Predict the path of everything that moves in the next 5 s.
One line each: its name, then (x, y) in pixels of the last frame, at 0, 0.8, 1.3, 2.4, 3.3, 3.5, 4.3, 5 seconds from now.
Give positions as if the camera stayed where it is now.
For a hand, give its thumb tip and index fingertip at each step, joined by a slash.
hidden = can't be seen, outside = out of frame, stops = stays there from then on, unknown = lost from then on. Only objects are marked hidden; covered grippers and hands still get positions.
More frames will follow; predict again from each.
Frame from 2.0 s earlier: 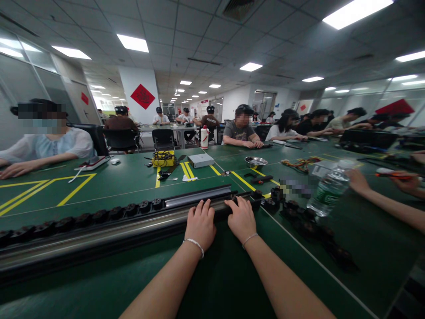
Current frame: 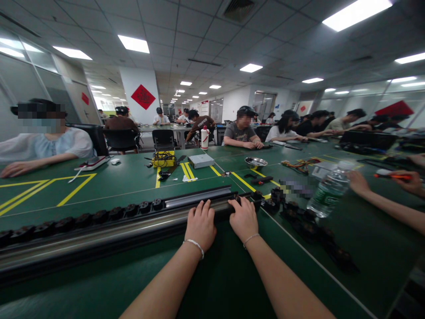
right hand: (237, 214)/(229, 202) (237, 213)/(231, 201) (238, 213)/(232, 201) (239, 213)/(234, 201) (240, 213)/(235, 200) stops

